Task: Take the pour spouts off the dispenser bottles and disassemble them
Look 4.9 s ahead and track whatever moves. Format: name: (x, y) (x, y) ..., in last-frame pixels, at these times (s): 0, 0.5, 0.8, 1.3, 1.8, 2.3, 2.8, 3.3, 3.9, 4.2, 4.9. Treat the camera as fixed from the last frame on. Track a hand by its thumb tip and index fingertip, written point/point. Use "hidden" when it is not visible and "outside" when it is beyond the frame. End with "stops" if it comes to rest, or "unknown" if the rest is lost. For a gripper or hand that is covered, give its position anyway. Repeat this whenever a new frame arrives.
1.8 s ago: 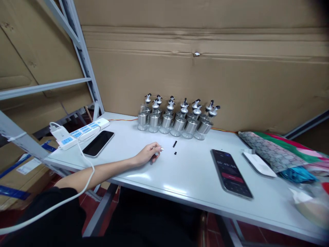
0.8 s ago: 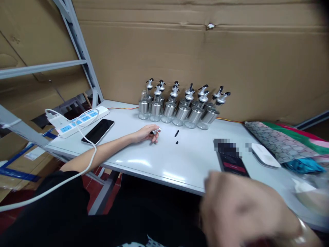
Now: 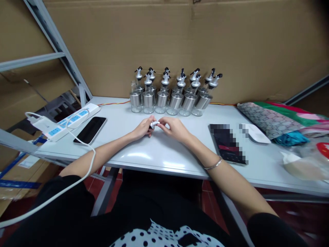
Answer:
silver pour spout: (154, 124) (156, 121) (153, 124) (154, 120) (154, 118) (155, 117) (155, 119) (157, 121) (157, 124) (158, 127) (159, 126)
round black spout stopper: (151, 128) (151, 126) (151, 125) (157, 120) (156, 118) (159, 117) (157, 119) (160, 121) stops
left hand: (155, 115)/(155, 125) (159, 124)/(155, 118) (161, 129)/(154, 120) (159, 125)/(157, 116) (157, 122)/(158, 114) (158, 122)/(156, 111) (158, 124)/(158, 114) (159, 127)/(161, 116) (159, 129)/(161, 120) (161, 130)/(160, 120) (161, 130)/(163, 121)
right hand: (158, 125)/(157, 126) (158, 114)/(159, 120) (154, 122)/(157, 123) (158, 115)/(157, 121) (158, 119)/(161, 118) (162, 119)/(163, 118) (157, 118)/(159, 118) (158, 118)/(159, 119) (160, 119)/(159, 127) (161, 116)/(163, 128) (158, 114)/(164, 130)

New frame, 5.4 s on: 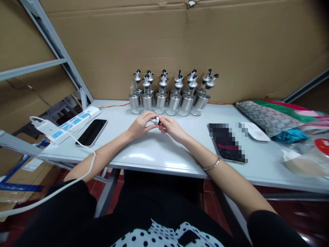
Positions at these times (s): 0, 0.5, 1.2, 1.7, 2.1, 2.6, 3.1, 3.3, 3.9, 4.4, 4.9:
left hand: (158, 127)/(159, 117) (157, 128)/(159, 119) (157, 128)/(156, 118) (157, 129)/(155, 121) (155, 127)/(158, 120) (155, 127)/(158, 118) (155, 127)/(157, 118) (156, 130)/(158, 120) (153, 128)/(154, 122) (156, 128)/(159, 117) (155, 128)/(155, 124)
right hand: (158, 116)/(158, 124) (157, 120)/(159, 121) (156, 124)/(159, 123) (157, 125)/(158, 125) (158, 119)/(157, 120) (156, 121)/(155, 120) (155, 124)/(156, 120) (156, 126)/(159, 123) (155, 127)/(159, 126) (154, 121)/(158, 122) (158, 114)/(161, 128)

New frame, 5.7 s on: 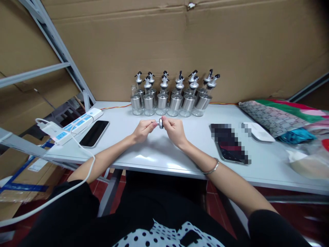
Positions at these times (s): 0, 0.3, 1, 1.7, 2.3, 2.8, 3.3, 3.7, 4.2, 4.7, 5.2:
silver pour spout: (159, 123) (157, 123) (153, 120) (154, 119) (156, 120) (156, 121) (155, 119) (154, 119) (152, 121) (153, 121) (150, 118)
round black spout stopper: (163, 123) (159, 123) (157, 120) (157, 119) (161, 119) (161, 121) (159, 120) (157, 119) (157, 121) (157, 122) (163, 119)
left hand: (157, 123)/(149, 132) (157, 118)/(146, 127) (152, 115)/(141, 124) (152, 110)/(143, 125) (155, 119)/(149, 128) (155, 124)/(151, 125) (153, 120)/(148, 125) (152, 119)/(147, 128) (152, 117)/(146, 129) (153, 117)/(146, 129) (150, 114)/(145, 126)
right hand: (162, 116)/(167, 130) (159, 118)/(166, 130) (156, 125)/(156, 122) (163, 119)/(158, 116) (162, 115)/(162, 119) (160, 117)/(162, 123) (160, 119)/(161, 119) (159, 122)/(161, 118) (160, 125)/(160, 121) (163, 126)/(160, 123) (168, 123)/(166, 123)

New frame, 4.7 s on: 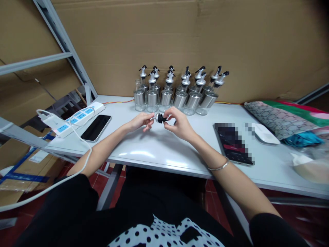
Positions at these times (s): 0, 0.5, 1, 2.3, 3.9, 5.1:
round black spout stopper: (161, 119) (167, 115) (165, 116) (153, 135) stops
glass bottle with steel sleeve: (152, 99) (152, 99) (152, 99) (152, 99) (178, 100) (182, 124)
silver pour spout: (152, 80) (152, 80) (152, 80) (152, 80) (177, 63) (188, 111)
black spout lever: (152, 74) (152, 74) (152, 74) (152, 74) (178, 51) (191, 101)
left hand: (157, 113)/(149, 125) (154, 109)/(148, 122) (153, 119)/(153, 117) (154, 119)/(154, 116) (183, 70)/(176, 44) (209, 143)/(189, 127)
right hand: (167, 123)/(164, 120) (172, 120)/(170, 120) (170, 120)/(163, 116) (183, 128)/(176, 132) (170, 115)/(179, 92) (167, 127)/(173, 115)

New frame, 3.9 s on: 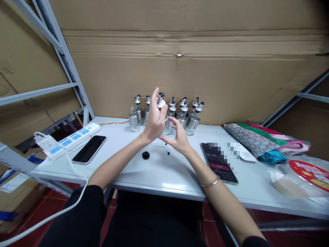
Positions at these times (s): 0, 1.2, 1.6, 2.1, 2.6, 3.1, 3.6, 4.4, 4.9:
glass bottle with steel sleeve: (163, 127) (169, 146) (165, 142) (166, 137) (161, 144) (157, 138) (146, 119) (146, 125) (146, 127)
silver pour spout: (161, 102) (171, 136) (167, 122) (158, 114) (163, 127) (154, 106) (131, 92) (148, 111) (150, 115)
black spout lever: (161, 95) (173, 129) (162, 114) (150, 111) (165, 121) (150, 98) (125, 85) (148, 106) (151, 111)
left hand: (167, 105)/(161, 88) (187, 162)/(173, 149) (189, 128)/(175, 128) (176, 113)/(167, 116) (171, 135)/(159, 133) (169, 111)/(159, 117) (144, 89)/(137, 97) (151, 111)/(148, 111) (154, 117)/(152, 115)
right hand: (160, 136)/(167, 118) (158, 148)/(164, 137) (156, 150)/(161, 136) (157, 141)/(165, 131) (154, 147)/(157, 133) (163, 132)/(160, 127) (170, 124)/(169, 123) (166, 126)/(164, 125) (167, 126)/(163, 125)

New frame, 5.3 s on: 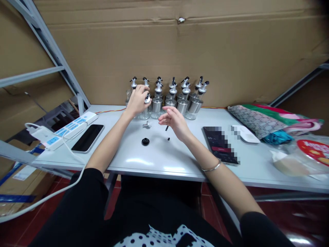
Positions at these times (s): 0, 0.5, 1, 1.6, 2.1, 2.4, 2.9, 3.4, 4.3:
silver pour spout: (147, 99) (156, 123) (153, 126) (154, 129) (155, 130) (155, 131) (155, 132) (147, 125) (143, 120)
black spout lever: (148, 95) (153, 109) (159, 124) (160, 125) hidden hidden hidden (168, 121) (170, 127)
left hand: (150, 101)/(151, 98) (149, 125)/(153, 125) (154, 127)/(153, 123) (155, 129)/(153, 129) (156, 129)/(152, 131) (156, 130)/(153, 131) (156, 131)/(152, 133) (151, 124)/(147, 126) (145, 119)/(142, 122)
right hand: (167, 109)/(164, 109) (154, 124)/(160, 127) (158, 127)/(157, 126) (156, 126)/(162, 128) (158, 125)/(162, 129) (158, 127)/(162, 129) (160, 125)/(161, 132) (171, 117)/(172, 124) (172, 126)/(173, 129)

